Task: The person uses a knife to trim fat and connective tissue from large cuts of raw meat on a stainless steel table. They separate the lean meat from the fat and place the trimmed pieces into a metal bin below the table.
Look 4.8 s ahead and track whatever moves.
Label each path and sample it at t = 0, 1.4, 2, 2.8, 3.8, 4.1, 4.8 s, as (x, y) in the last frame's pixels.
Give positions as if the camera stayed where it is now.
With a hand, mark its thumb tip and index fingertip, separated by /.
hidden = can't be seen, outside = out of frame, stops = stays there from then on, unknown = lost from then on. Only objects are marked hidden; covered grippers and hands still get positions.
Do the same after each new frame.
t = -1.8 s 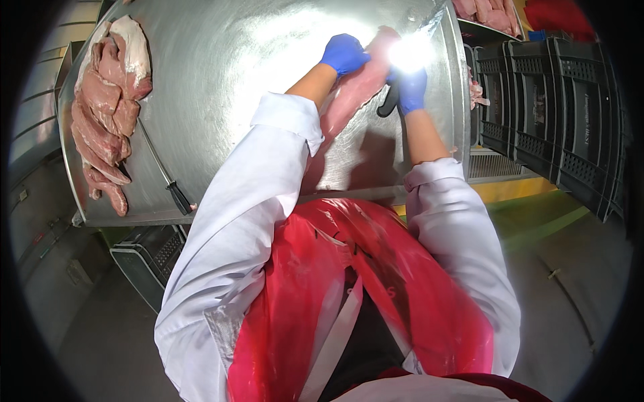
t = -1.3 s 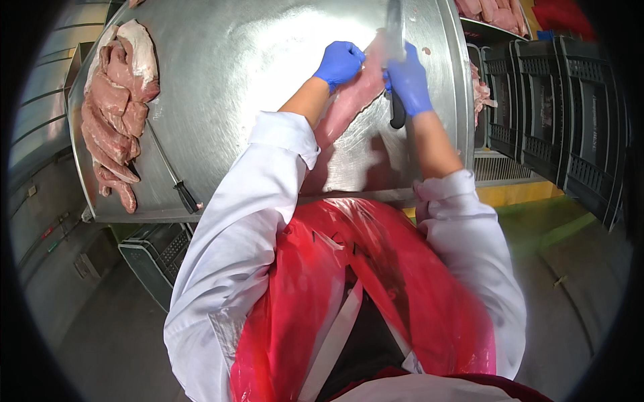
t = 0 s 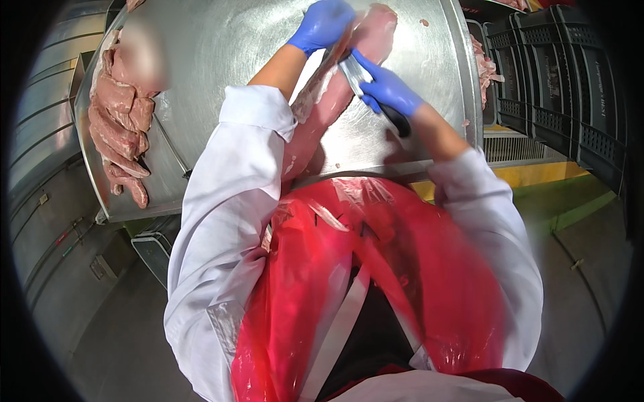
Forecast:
large knife with black handle: (358, 78) (357, 171) (323, 164) (292, 132) (328, 237) (330, 173) (270, 165)
long lean pork loin: (330, 100) (330, 100) (330, 100) (330, 100) (330, 100) (319, 102) (312, 112)
thin strip of silverskin: (327, 60) (240, 75) (274, 122) hidden hidden hidden hidden
left hand: (346, 14)/(343, 17) (190, 50)/(188, 51) (265, 107)/(266, 96) (150, 223)/(148, 214) (225, 192)/(217, 186) (272, 144)/(264, 141) (242, 158)/(245, 160)
right hand: (363, 89)/(357, 57) (376, 187)/(361, 147) (327, 167)/(312, 134) (292, 142)/(285, 109) (337, 247)/(326, 213) (333, 190)/(330, 151) (276, 175)/(258, 153)

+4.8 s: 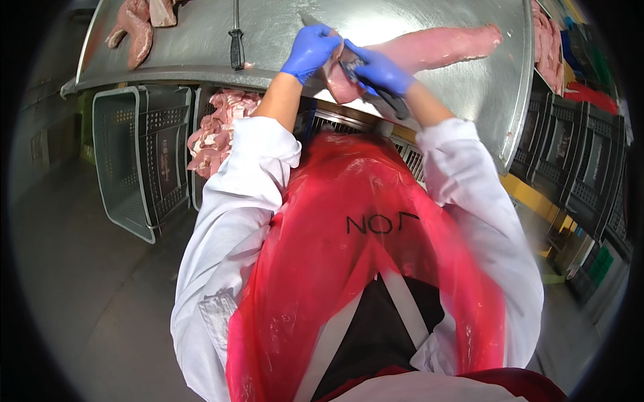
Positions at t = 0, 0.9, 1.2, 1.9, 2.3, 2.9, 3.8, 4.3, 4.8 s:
large knife with black handle: (354, 66) (474, 71) (499, 54) (444, 37) (391, 20) (458, 46) (430, 71) (415, 56) (403, 61)
long lean pork loin: (413, 52) (410, 52) (417, 47) (400, 11) stops
short strip of fatty trimming: hidden hidden hidden hidden hidden hidden (376, 25) (374, 36) (365, 39)
left hand: (338, 41)/(336, 45) (253, 100)/(242, 87) (395, 79)/(388, 43) (407, 70)/(385, 43) (352, 72)/(343, 61) (385, 26)/(376, 29) (376, 20)/(375, 24) (370, 26)/(367, 27) (353, 29)/(351, 27)
right hand: (359, 77)/(347, 50) (472, 87)/(484, 68) (493, 58)/(509, 43) (443, 52)/(451, 26) (399, 31)/(393, 5) (456, 62)/(461, 30) (432, 71)/(414, 43) (432, 64)/(404, 42) (427, 74)/(401, 54)

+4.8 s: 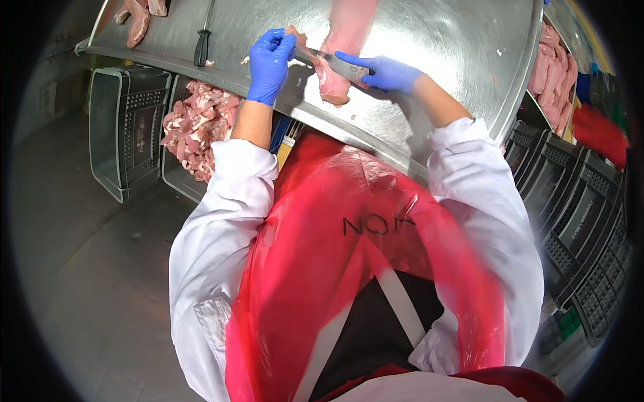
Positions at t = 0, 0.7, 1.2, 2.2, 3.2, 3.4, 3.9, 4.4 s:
large knife with black handle: (350, 70) (365, 101) (434, 116) (454, 173) (398, 161) (415, 190) (470, 208) (469, 196)
long lean pork loin: (349, 25) (349, 25) (349, 25) (412, 19) (434, 48) (434, 48) (434, 48) (416, 63)
thick lean pork loin portion: hidden hidden hidden hidden (311, 35) (347, 64) hidden hidden
short strip of fatty trimming: (302, 46) (267, 78) hidden hidden hidden hidden hidden hidden
left hand: (290, 36)/(290, 35) (227, 71)/(230, 66) (167, 133)/(161, 133) (362, 5)/outside (316, 21)/(318, 22) (340, 43)/(355, 41) (551, 35)/(537, 23) (426, 66)/(421, 59)
right hand: (375, 87)/(351, 63) (382, 109)/(353, 85) (439, 140)/(439, 103) (439, 187)/(456, 174) (389, 180)/(416, 152) (401, 207)/(433, 191) (458, 218)/(484, 209) (455, 212)/(476, 202)

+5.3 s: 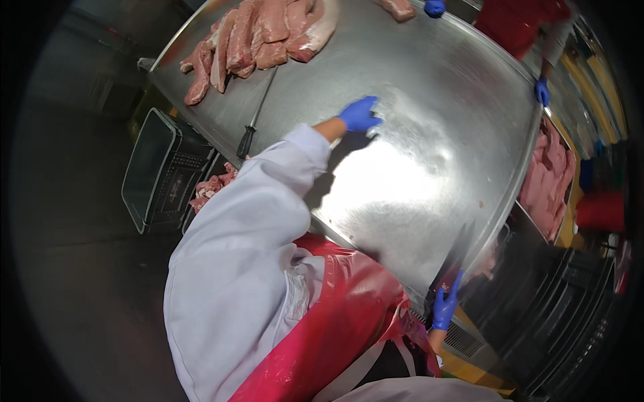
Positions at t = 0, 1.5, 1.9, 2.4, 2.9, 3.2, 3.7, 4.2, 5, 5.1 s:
large knife with black handle: (452, 273) (417, 276) (441, 273) (442, 235) (441, 126) (430, 146) (410, 173) (413, 151) (358, 248) (365, 264)
pork loin with white fat layer: hidden (370, 120) (378, 164) (383, 153) (391, 152) (392, 153) (384, 148) (397, 151) (390, 159) (392, 157)
left hand: (388, 118)/(381, 97) (363, 127)/(364, 96) (396, 163)/(389, 126) (415, 107)/(408, 93) (421, 118)/(420, 86) (421, 119)/(418, 87) (420, 101)/(404, 74) (395, 143)/(397, 113) (408, 139)/(408, 108) (408, 153)/(399, 119)
right hand: (442, 288)/(464, 272) (404, 288)/(431, 276) (433, 279)/(458, 269) (436, 244)/(452, 232) (444, 117)/(450, 106) (433, 137)/(436, 129) (407, 187)/(422, 164) (411, 156)/(426, 138) (354, 258)/(374, 232) (361, 284)/(382, 257)

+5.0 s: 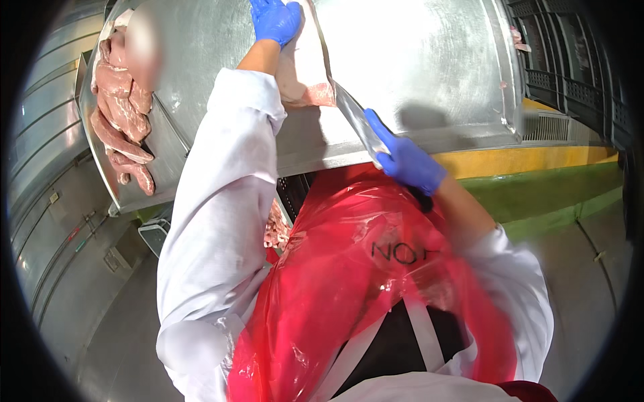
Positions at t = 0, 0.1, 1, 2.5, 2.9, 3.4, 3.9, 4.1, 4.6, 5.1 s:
large knife with black handle: (374, 144) (397, 153) (391, 20) (266, 112) (280, 132) (302, 148) (267, 109) (239, 33) (258, 76) (255, 36)
pork loin with white fat layer: (302, 35) (301, 32) (265, 62) (190, 108) (190, 108) (190, 108) (190, 108) (190, 108) (190, 111) (224, 78)
long ragged strip of meat: hidden hidden hidden (189, 104) (188, 130) (149, 195) (183, 278) (202, 274) hidden hidden
left hand: (297, 3)/outside (312, 12)/(269, 1) (259, 53)/(247, 59) (162, 82)/(174, 79) (137, 87)/(152, 86) (71, 187)/(76, 181) (137, 335)/(134, 327) (160, 292)/(165, 290) (236, 152)/(229, 152) (220, 50)/(218, 60)
right hand: (381, 158)/(372, 112) (416, 177)/(406, 130) (409, 44)/outside (274, 110)/(248, 97) (278, 130)/(250, 118) (309, 148)/(267, 134) (278, 108)/(254, 96) (238, 38)/(228, 15) (265, 80)/(250, 57) (255, 44)/(249, 12)

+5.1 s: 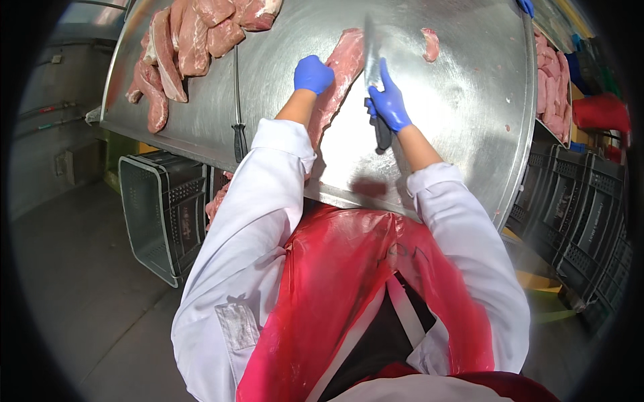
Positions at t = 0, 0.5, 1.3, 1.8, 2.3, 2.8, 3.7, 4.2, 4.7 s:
large knife with black handle: (374, 82) (345, 108) (376, 167) (332, 89) (328, 128) (462, 151) (443, 138) (459, 147) (424, 112)
pork loin with white fat layer: (330, 92) (318, 100) (318, 100) (318, 100) (318, 100) (318, 100) (318, 100) (344, 109) (411, 111)
small curved meat scrap: (432, 44) (432, 44) (432, 44) (432, 44) (432, 44) (427, 43) (206, 212) hidden hidden
small thin meat trimming: hidden (321, 53) (289, 154) (301, 74) (290, 80) hidden hidden hidden hidden
left hand: (333, 65)/(321, 69) (328, 52)/(325, 60) (295, 155)/(290, 152) (305, 75)/(298, 84) (297, 79)/(294, 86) (419, 43)/(411, 37) (211, 214)/(204, 212) (350, 148)/(333, 127) (343, 85)/(337, 86)
right hand: (372, 89)/(383, 61) (342, 104)/(336, 76) (381, 168)/(372, 138) (328, 91)/(334, 63) (330, 130)/(321, 100) (457, 157)/(473, 138) (441, 151)/(447, 120) (456, 164)/(467, 130) (421, 126)/(433, 93)

